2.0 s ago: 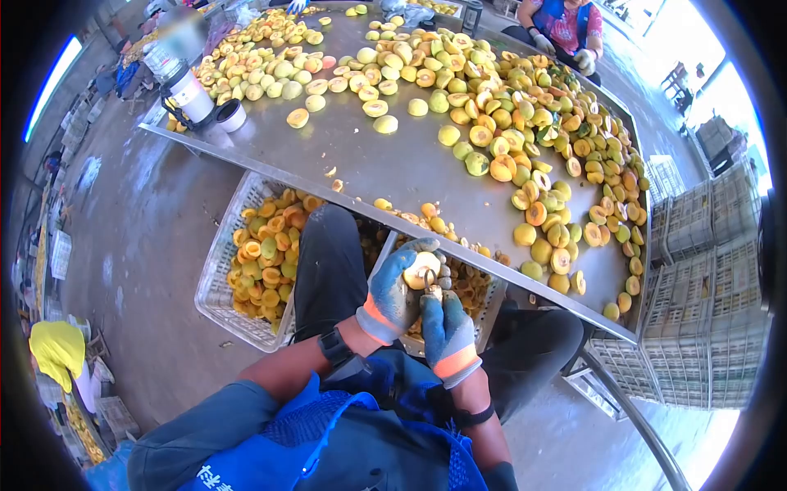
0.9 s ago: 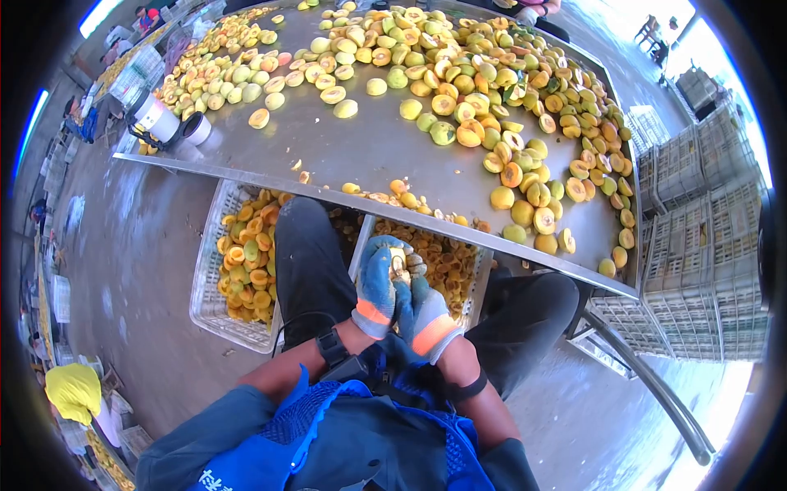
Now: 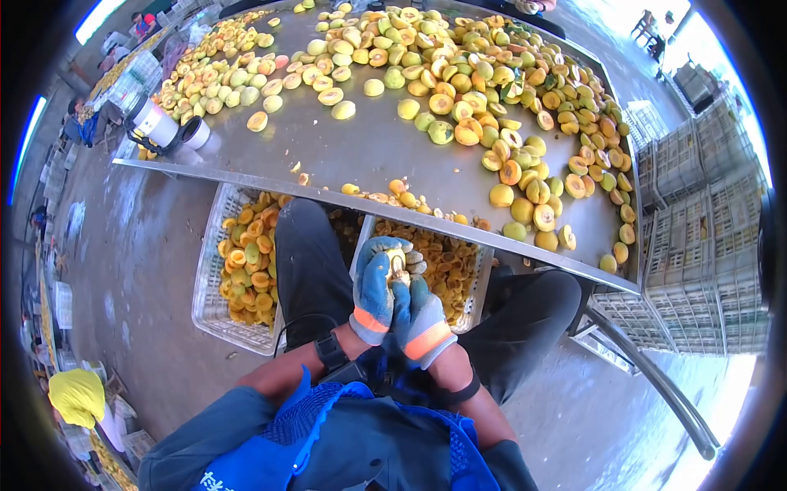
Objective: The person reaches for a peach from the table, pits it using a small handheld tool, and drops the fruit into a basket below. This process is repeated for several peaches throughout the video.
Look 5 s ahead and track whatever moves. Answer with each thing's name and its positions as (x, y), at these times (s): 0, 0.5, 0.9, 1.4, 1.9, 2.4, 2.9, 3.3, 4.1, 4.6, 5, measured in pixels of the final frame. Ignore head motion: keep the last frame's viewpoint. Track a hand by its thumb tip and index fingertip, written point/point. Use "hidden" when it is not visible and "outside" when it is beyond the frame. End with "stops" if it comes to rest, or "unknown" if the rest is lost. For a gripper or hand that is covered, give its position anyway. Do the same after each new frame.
small metal pitting tool: (398, 270) (392, 283) (395, 309) (410, 271) (427, 276) (453, 269) (463, 245) (429, 242) (406, 270) (405, 273) (410, 287)
yellow peach half: (393, 261) (393, 272) (394, 284) (359, 252) hidden hidden hidden hidden hidden hidden hidden
yellow-orange peach half: (469, 133) (469, 133) (469, 133) (469, 133) (469, 133) (468, 132) (432, 172) (417, 228) (401, 257) (406, 262) (413, 268)
orange blushed peach half: hidden hidden hidden hidden hidden hidden (451, 185) (446, 205) stops
left hand: (385, 256)/(397, 246) (377, 242)/(400, 261) (388, 249)/(405, 282) (356, 234)/(368, 232) (264, 192)/(253, 181) (467, 134)/(455, 124) (416, 166)/(434, 164) (391, 219)/(412, 208) (385, 224)/(411, 243) (383, 230)/(413, 248) (392, 234)/(419, 260)
right hand: (395, 287)/(400, 284) (394, 297)/(386, 298) (403, 299)/(396, 325) (407, 287)/(403, 289) (424, 287)/(426, 290) (452, 279)/(453, 285) (458, 259)/(454, 261) (429, 257)/(428, 262) (407, 282)/(402, 285) (409, 283)/(400, 298) (419, 283)/(410, 310)

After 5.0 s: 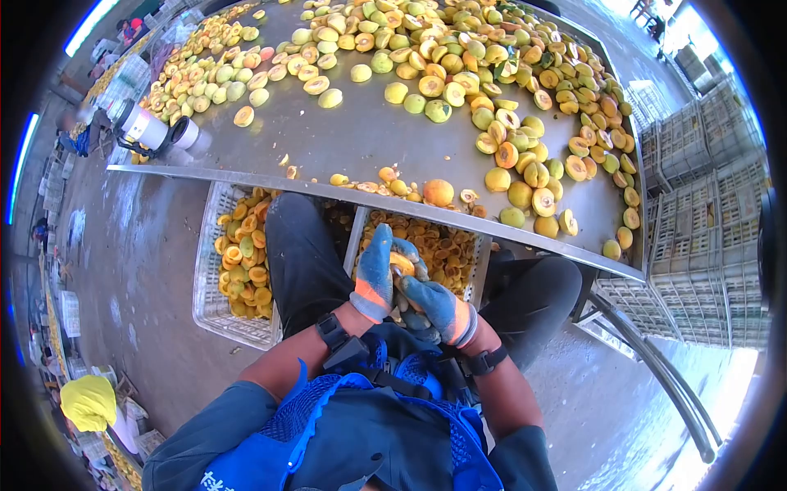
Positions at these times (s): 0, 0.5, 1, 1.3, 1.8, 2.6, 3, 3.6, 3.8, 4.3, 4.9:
small metal pitting tool: (400, 282) (409, 284) (403, 280) (409, 278) (441, 263) (406, 255) (400, 257) (398, 265) (399, 264) (391, 271) (382, 284)
yellow-orange peach half: (401, 263) (394, 251) (346, 226) hidden hidden hidden hidden hidden hidden hidden hidden
orange blushed peach half: (438, 193) (438, 193) (438, 193) (438, 193) (436, 178) (395, 235) (388, 245) (388, 254) (386, 255) (389, 258) (383, 265)
left hand: (379, 227)/(408, 253) (384, 214)/(405, 232) (356, 226)/(351, 209) (313, 186)/(300, 168) (443, 181)/(438, 173) (385, 222)/(402, 226) (380, 228)/(397, 233) (381, 226)/(399, 239) (378, 230)/(397, 241) (381, 226)/(402, 244) (365, 230)/(393, 258)
right hand: (408, 277)/(400, 306) (426, 279)/(410, 309) (400, 288)/(414, 290) (407, 287)/(418, 290) (439, 274)/(440, 276) (406, 267)/(410, 268) (399, 271)/(395, 278) (398, 276)/(398, 280) (396, 278)/(391, 286) (389, 281)/(382, 292) (390, 282)/(385, 310)

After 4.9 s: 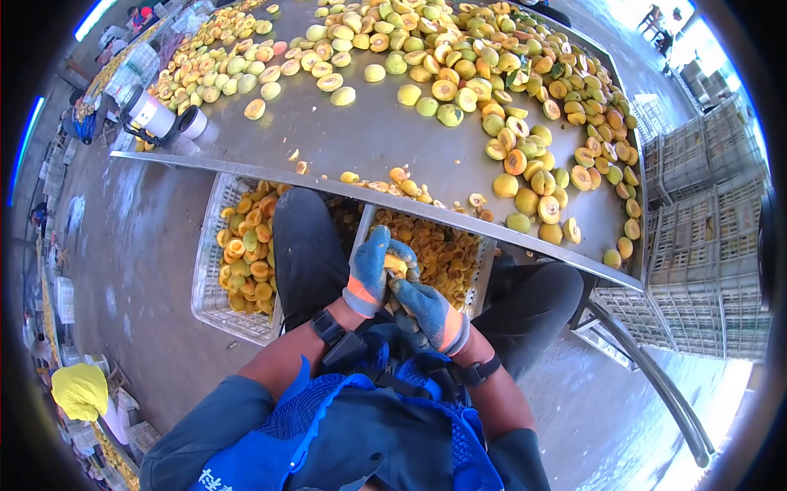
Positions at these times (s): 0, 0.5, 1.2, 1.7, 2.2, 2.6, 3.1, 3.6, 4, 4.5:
small metal pitting tool: (393, 282) (404, 295) (420, 278) (433, 263) (449, 244) (432, 246) (426, 253) (422, 252) (417, 256) (415, 262)
yellow peach half: (505, 185) (505, 185) (505, 185) (511, 184) (427, 190) (411, 225) (410, 240) (412, 242) (405, 247) (404, 251)
left hand: (378, 228)/(404, 258) (401, 238)/(417, 264) (326, 189)/(320, 176) (510, 193)/(516, 175) (409, 169)/(440, 173) (400, 215)/(418, 203) (396, 233)/(414, 217) (398, 233)/(416, 224) (394, 240)/(411, 230) (392, 238)/(414, 234)
right hand: (402, 281)/(395, 309) (416, 285)/(405, 310) (419, 288)/(429, 294) (430, 289)/(437, 290) (448, 261)/(444, 268) (430, 258)/(430, 263) (419, 263)/(421, 251) (417, 265)/(420, 250) (410, 271)/(414, 256) (414, 273)/(403, 273)

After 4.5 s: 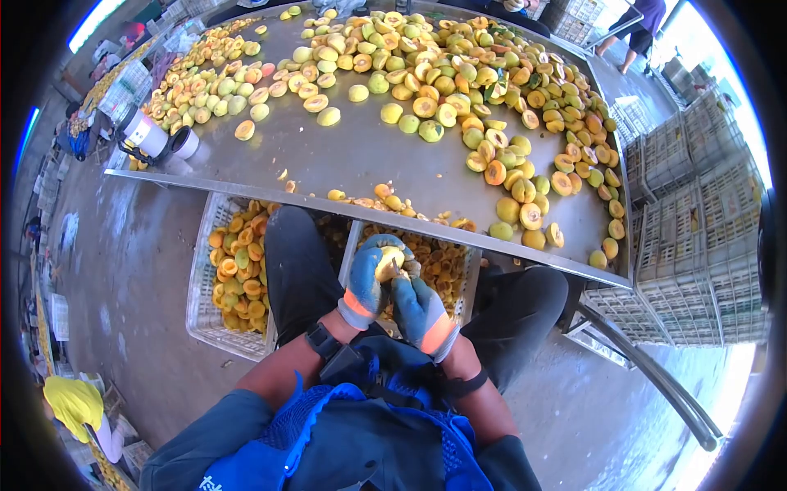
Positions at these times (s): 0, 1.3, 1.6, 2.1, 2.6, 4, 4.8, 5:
small metal pitting tool: (400, 271) (387, 279) (387, 289) (383, 296) (390, 312) (436, 270) (457, 250) (431, 233)
yellow peach half: (389, 261) (388, 268) (391, 278) (386, 284) (389, 287) hidden hidden hidden
greenish peach half: (430, 131) (430, 131) (430, 131) (430, 131) (430, 131) (430, 131) (402, 161) (388, 199)
left hand: (376, 249)/(397, 245) (393, 260)/(398, 261) (396, 264)/(401, 275) (379, 251)/(394, 275) (383, 257)/(395, 281) (382, 185)/(379, 166) (391, 145)/(410, 148) (373, 178)/(400, 179)
right hand: (399, 281)/(389, 283) (388, 288)/(380, 300) (391, 291)/(385, 314) (386, 298)/(384, 321) (392, 300)/(388, 323) (428, 283)/(427, 286) (451, 264)/(448, 266) (431, 252)/(429, 253)

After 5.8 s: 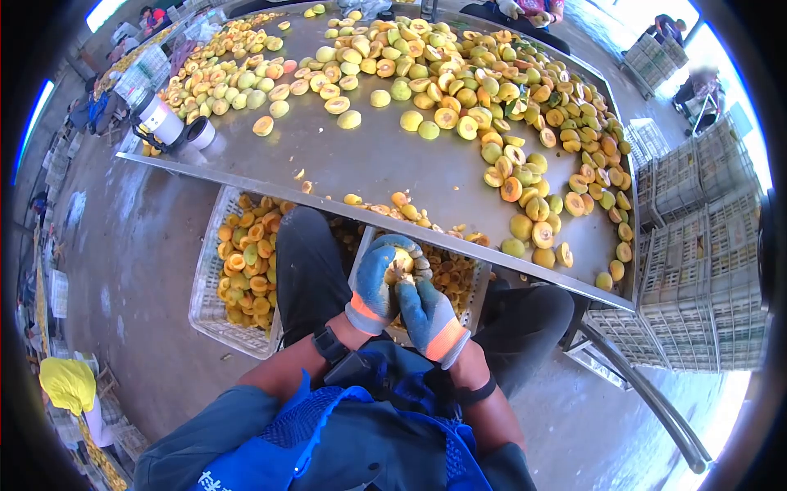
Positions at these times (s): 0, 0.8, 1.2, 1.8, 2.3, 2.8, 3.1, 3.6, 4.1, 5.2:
small metal pitting tool: (405, 276) (397, 288) (408, 308) (419, 289) (582, 222) (554, 182) (537, 161) (510, 129) (545, 158) (440, 277)
greenish peach half: (398, 264) (398, 273) (408, 281) hidden hidden hidden hidden hidden hidden hidden
heap of peach halves: hidden hidden hidden (451, 106) (451, 106) (451, 106) (452, 121) (463, 154) (468, 175) (454, 187)
left hand: (391, 250)/(412, 250) (376, 238)/(405, 259) (391, 247)/(420, 272) (267, 232)/(256, 216) (347, 181)/(340, 156) (341, 79)/(331, 64) (394, 62)/(384, 54) (443, 138)/(444, 108) (430, 153)/(427, 139) (397, 264)/(415, 253)
right hand: (402, 292)/(399, 287) (398, 296)/(390, 308) (416, 298)/(405, 325) (419, 303)/(419, 306) (570, 227)/(574, 223) (599, 158)/(603, 153) (558, 123)/(560, 112) (506, 139)/(502, 122) (528, 163)/(531, 145) (425, 285)/(431, 273)

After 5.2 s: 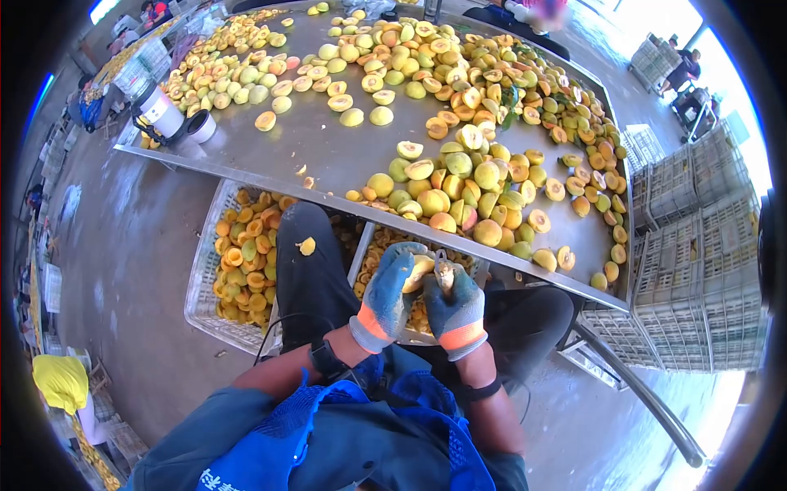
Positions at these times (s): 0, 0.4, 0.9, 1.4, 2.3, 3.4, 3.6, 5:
small metal pitting tool: (444, 273) (424, 284) (409, 274) (404, 275) (399, 273) (395, 278) (396, 277) (389, 296)
yellow peach half: (418, 270) (410, 269) (388, 262) (391, 263) (393, 260) (385, 266) (384, 266) (388, 282)
left hand: (403, 259)/(420, 248) (394, 260)/(409, 248) (374, 246)/(398, 241) (378, 252)/(395, 241) (382, 253)/(391, 246) (397, 269)/(397, 256) (386, 258)/(393, 251) (378, 257)/(393, 268)
right hand: (429, 280)/(435, 269) (414, 291)/(424, 282) (408, 293)/(415, 283) (404, 293)/(408, 290) (395, 297)/(401, 271) (395, 296)/(397, 272) (389, 301)/(390, 274) (386, 307)/(383, 310)

